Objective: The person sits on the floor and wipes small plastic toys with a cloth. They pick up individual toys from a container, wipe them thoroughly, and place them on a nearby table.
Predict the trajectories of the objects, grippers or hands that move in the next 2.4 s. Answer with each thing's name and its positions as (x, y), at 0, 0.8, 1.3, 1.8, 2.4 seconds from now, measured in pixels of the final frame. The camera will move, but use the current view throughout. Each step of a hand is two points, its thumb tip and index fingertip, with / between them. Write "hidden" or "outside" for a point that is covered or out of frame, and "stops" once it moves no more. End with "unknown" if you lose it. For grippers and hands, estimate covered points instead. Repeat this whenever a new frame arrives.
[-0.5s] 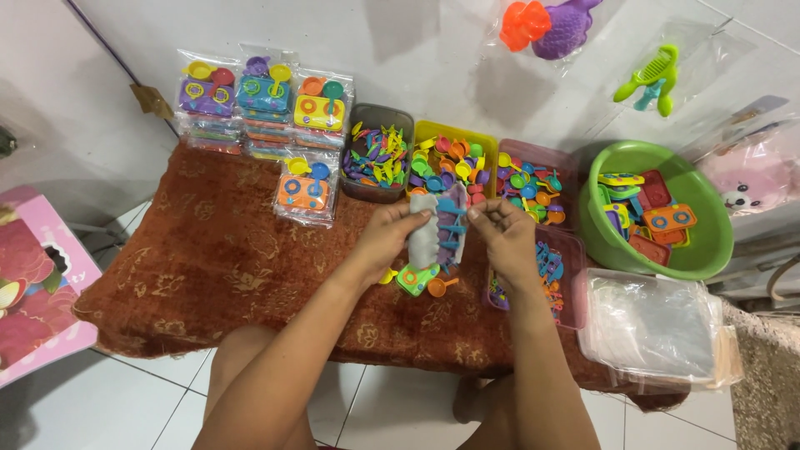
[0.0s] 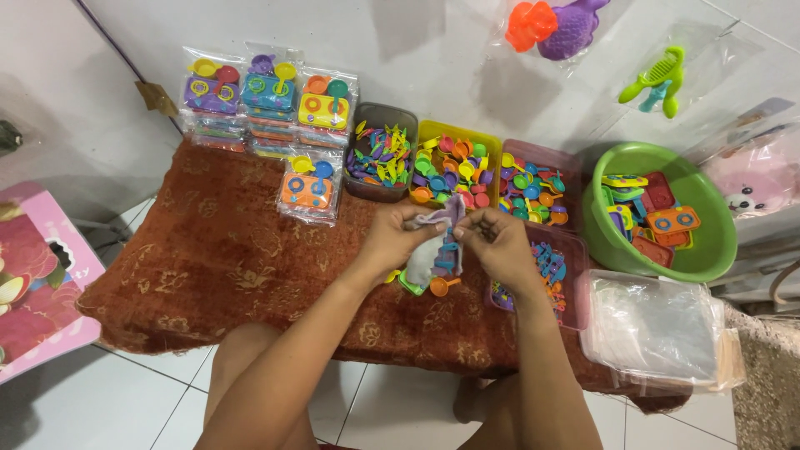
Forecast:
left hand: (447, 226)/(444, 215) (441, 222)/(442, 206) (431, 224)/(441, 203) (433, 215)/(436, 196) (441, 217)/(442, 203)
right hand: (452, 231)/(456, 223) (474, 203)/(472, 209) (438, 223)/(446, 219) (448, 217)/(448, 224) (466, 203)/(458, 235)

